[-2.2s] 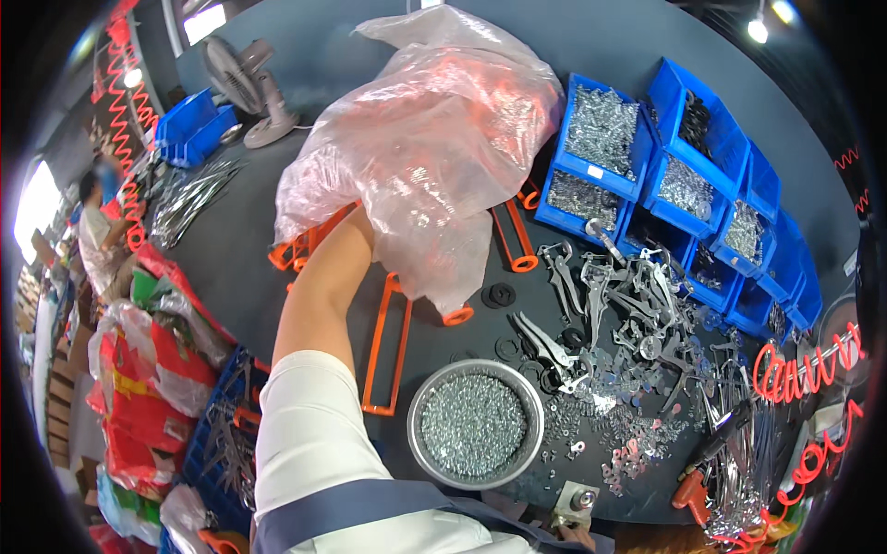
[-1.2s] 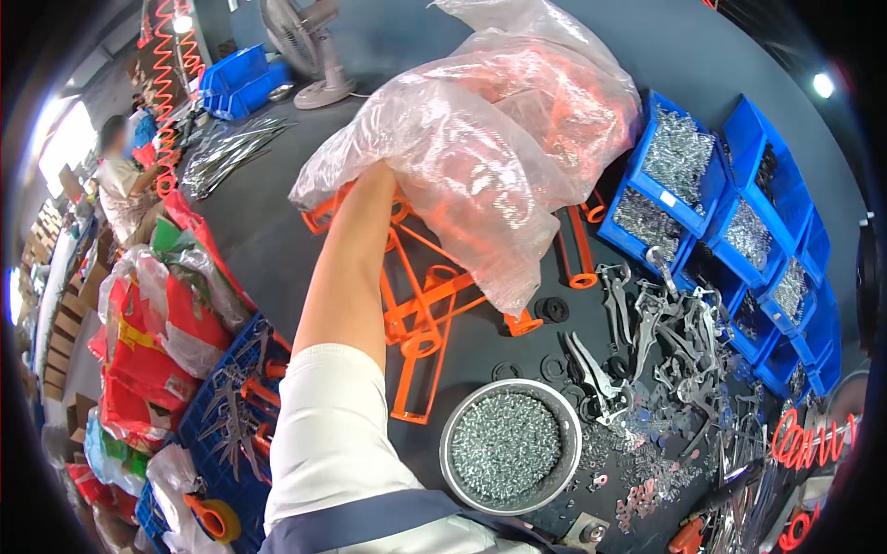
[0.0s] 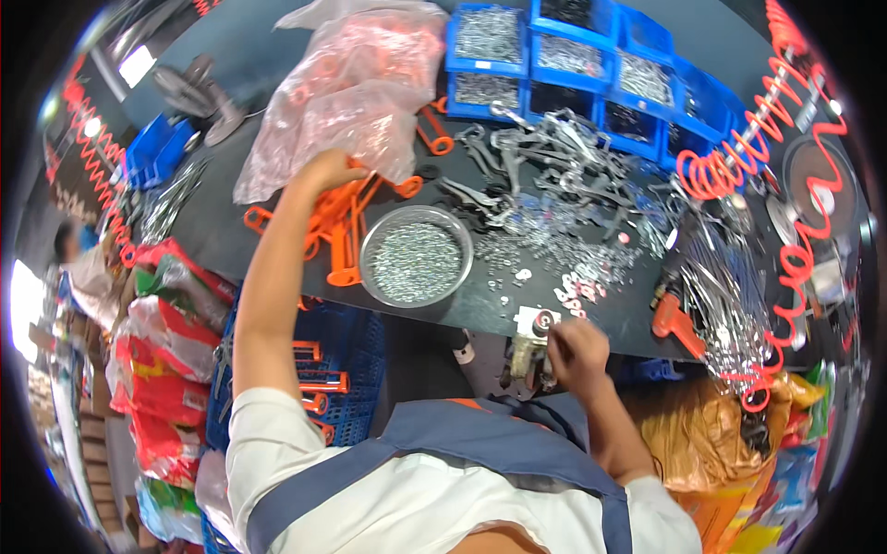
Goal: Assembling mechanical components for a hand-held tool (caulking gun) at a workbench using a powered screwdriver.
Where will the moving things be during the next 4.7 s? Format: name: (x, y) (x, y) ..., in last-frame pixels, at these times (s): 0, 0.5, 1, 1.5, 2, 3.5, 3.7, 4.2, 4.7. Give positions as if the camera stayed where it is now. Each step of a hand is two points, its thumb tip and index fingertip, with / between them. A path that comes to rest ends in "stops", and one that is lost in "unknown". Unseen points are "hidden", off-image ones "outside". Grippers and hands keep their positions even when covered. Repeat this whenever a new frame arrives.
orange caulking gun frame: (330, 211) (316, 223) stops
grey metal caulking gun handle: (478, 201) (483, 197) (526, 250) (419, 355) (400, 348) (477, 351) (484, 355) (537, 305) (537, 279)
small metal push plate: hidden hidden hidden hidden hidden (616, 286) (619, 280) (569, 280) (562, 271)
left hand: (365, 176)/(355, 167) (333, 276)/(326, 262) (477, 322)/(459, 265) (429, 336)/(430, 307) (416, 327)/(410, 303) (480, 350)/(472, 304) (497, 363)/(481, 296) (567, 290)/(564, 275) (568, 268)/(563, 272)
right hand: (551, 336)/(551, 326) (495, 212)/(506, 204) (566, 239)/(555, 250) (623, 249)/(640, 247) (636, 231)/(661, 222) (612, 288)/(617, 281) (619, 281)/(626, 273) (577, 278)/(573, 275) (586, 261)/(587, 258)

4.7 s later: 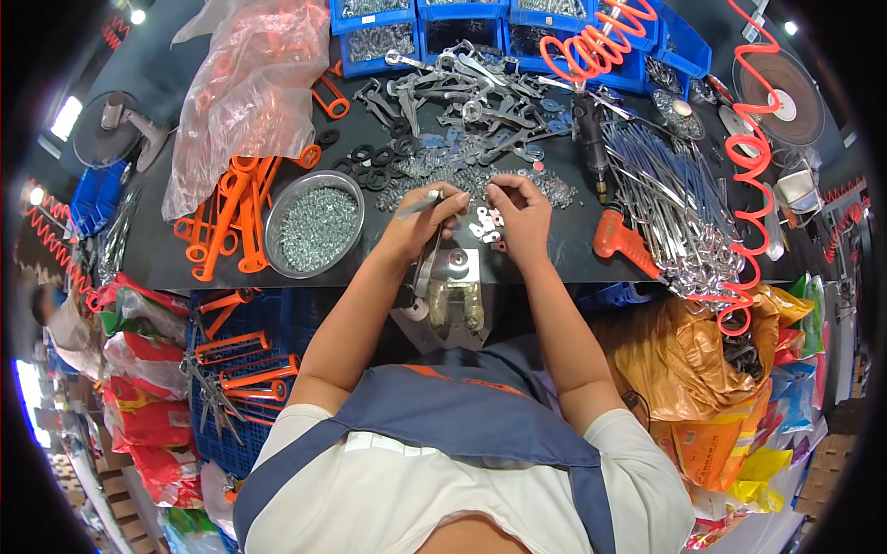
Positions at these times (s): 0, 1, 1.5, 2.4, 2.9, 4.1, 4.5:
grey metal caulking gun handle: (432, 217) (433, 211) (428, 202) (424, 198) (427, 208) (418, 265) (397, 270)
small metal push plate: (463, 204) (464, 191) (458, 187) (458, 188) (465, 190) (426, 255) (396, 261)
small steel coil spring: (491, 186) (475, 189) (460, 184) (460, 188) (468, 189) (429, 257) (399, 262)
left hand: (467, 198)/(465, 205) (469, 190)/(466, 194) (459, 182)/(456, 176) (451, 180)/(450, 179) (458, 185)/(457, 193) (428, 273)/(416, 247) (402, 278)/(389, 255)
right hand: (491, 187)/(492, 184) (475, 187)/(473, 199) (461, 188)/(458, 188) (463, 185)/(461, 193) (475, 184)/(472, 190) (440, 271)/(442, 261) (412, 272)/(409, 261)

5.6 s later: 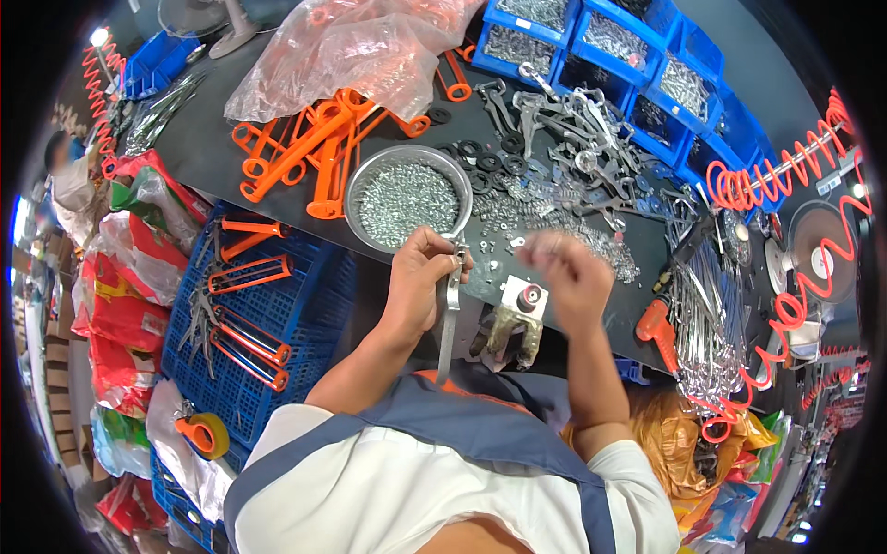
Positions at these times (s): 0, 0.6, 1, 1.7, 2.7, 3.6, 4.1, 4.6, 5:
grey metal caulking gun handle: (453, 284) (492, 306) (422, 283) (484, 303) (459, 276) (512, 310) (502, 313) (500, 305) (513, 319)
steel plunger rod: hidden hidden hidden (624, 395) (509, 306) (548, 340) (536, 363) (530, 361) (542, 368)
small silver locking tab: hidden hidden hidden hidden hidden hidden (572, 272) (578, 312) (548, 330)
left hand: (452, 260)/(448, 246) (495, 286)/(496, 267) (422, 253)/(430, 222) (500, 299)/(501, 246) (488, 307)/(511, 278) (439, 306)/(445, 279) (519, 332)/(540, 305) (525, 319)/(537, 308) (531, 341)/(544, 323)
right hand: (538, 251)/(538, 242) (511, 321)/(514, 292) (649, 309)/(660, 294) (675, 373)/(664, 367) (515, 326)/(520, 310) (554, 343)/(542, 312) (574, 279)/(580, 271) (589, 312)/(586, 302) (546, 337)/(556, 327)

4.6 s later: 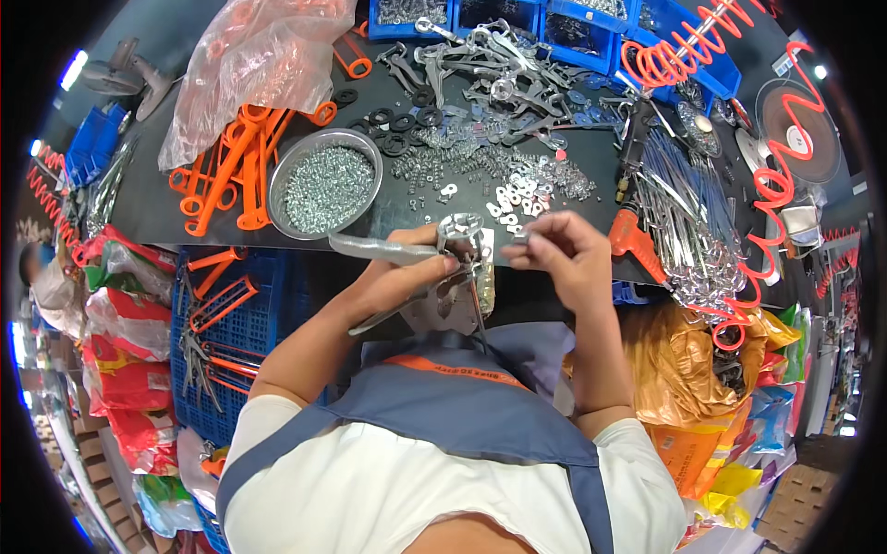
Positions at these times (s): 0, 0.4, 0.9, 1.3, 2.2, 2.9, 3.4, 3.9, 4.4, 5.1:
grey metal caulking gun handle: (427, 256) (436, 268) (427, 267) (430, 287) (432, 295) (435, 300) (439, 315) (463, 332) (466, 330) (469, 313)
steel plunger rod: (477, 307) (485, 311) (480, 308) (481, 320) (472, 326) (474, 329) hidden hidden hidden hidden
black ring washer: hidden hidden hidden hidden hidden hidden hidden hidden (461, 119) (470, 285)
small silver locking tab: (520, 242) (490, 270) (479, 272) hidden hidden hidden hidden hidden hidden hidden
short steel spring: hidden hidden hidden hidden (475, 155) (469, 258) (479, 280) hidden hidden hidden
left hand: (456, 263)/(472, 250) (464, 285)/(475, 263) (456, 283)/(460, 271) (456, 300)/(455, 287) (455, 305)/(453, 298) (464, 300)/(455, 246) (463, 317)/(488, 292) (491, 323)/(482, 291) (487, 331)/(487, 285) (460, 309)/(462, 299)
right hand: (532, 239)/(527, 230) (491, 278)/(495, 263) (487, 279)/(485, 268) (477, 284)/(472, 266) (489, 161)/(478, 153) (478, 268)/(473, 264) (527, 282)/(522, 277) (469, 139)/(465, 131) (473, 107)/(473, 114) (477, 272)/(488, 273)

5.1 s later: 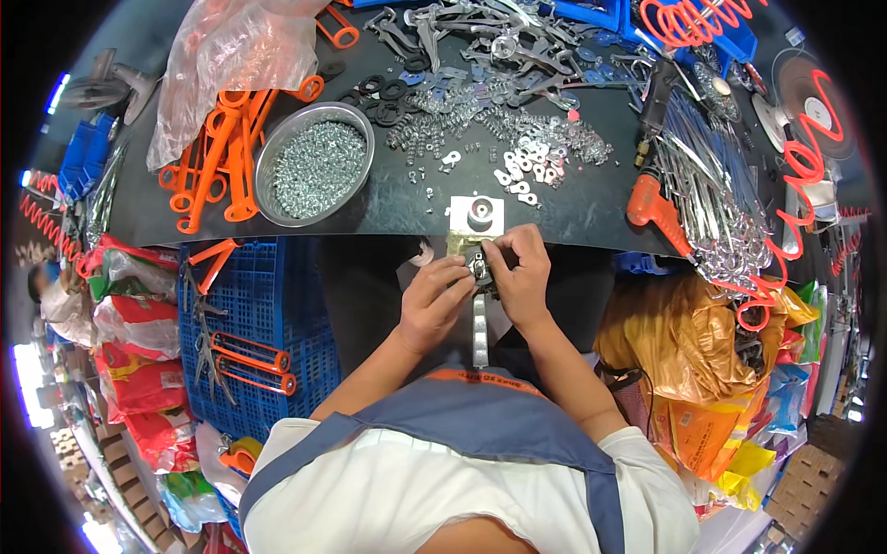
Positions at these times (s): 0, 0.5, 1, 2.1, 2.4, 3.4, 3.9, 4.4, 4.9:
orange caulking gun frame: (211, 166) (211, 166) (212, 188) (483, 234) (465, 239) (463, 220) (468, 221) (479, 221) (486, 223)
grey metal caulking gun handle: (480, 298) (479, 322) stops
round metal retaining disc: hidden hidden hidden hidden hidden hidden (606, 140) (602, 199) (480, 273)
left hand: (470, 289)/(472, 280) (295, 208)/(289, 203) (202, 207)/(226, 200) (478, 298)/(485, 251) (472, 294)/(483, 254) (474, 290)/(485, 234) (478, 292)/(485, 243) (476, 291)/(470, 242) (476, 299)/(470, 266)
right hand: (487, 248)/(499, 249) (569, 236)/(569, 232) (541, 243)/(540, 239) (481, 286)/(500, 194) (591, 192)/(595, 181) (604, 139)/(605, 137) (606, 142)/(612, 143) (597, 190)/(597, 200) (492, 273)/(504, 278)

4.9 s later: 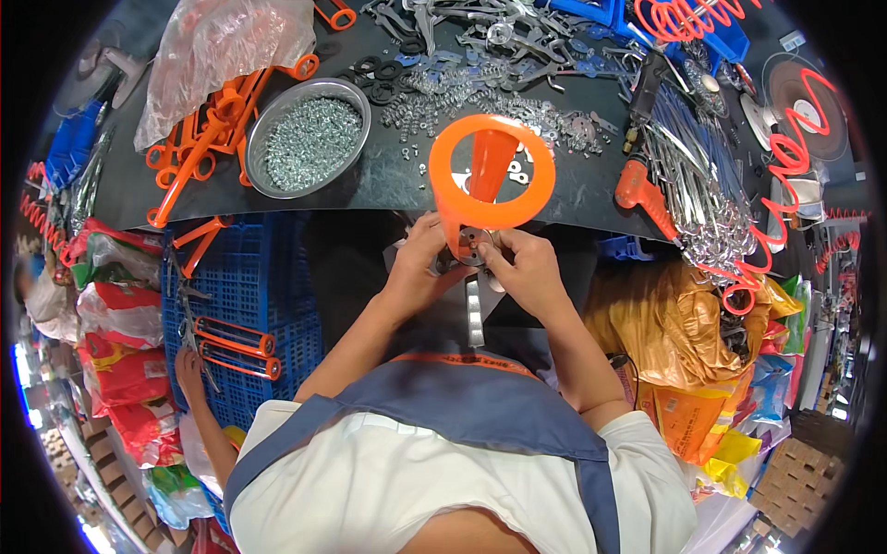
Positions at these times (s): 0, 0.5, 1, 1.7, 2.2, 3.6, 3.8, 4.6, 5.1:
orange caulking gun frame: (482, 194) (441, 192) (436, 168) (436, 168) (436, 168) (515, 239) (506, 230) (492, 171) (492, 171)
orange pneumatic screwdriver: (640, 191) (640, 191) (648, 190) (641, 293) (568, 303) (577, 256) (538, 231) (600, 333) (589, 324)
small silver screw: hidden hidden hidden (279, 125) (432, 266) hidden hidden hidden hidden
small silver screw: hidden hidden hidden hidden hidden hidden hidden (425, 281) (448, 289)
left hand: (467, 274)/(462, 240) (436, 262)/(432, 218) (327, 149)/(321, 132) (271, 129)/(283, 122) (401, 255)/(418, 259) (476, 279)/(483, 263) (477, 273)/(482, 258) (408, 275)/(431, 293) (425, 286)/(442, 271)
right hand: (484, 247)/(495, 254) (579, 204)/(586, 203) (648, 209)/(650, 191) (619, 355)/(598, 298) (541, 357)/(528, 307) (557, 305)/(544, 272) (547, 274)/(538, 261) (566, 379)/(561, 321) (561, 375)/(551, 324)

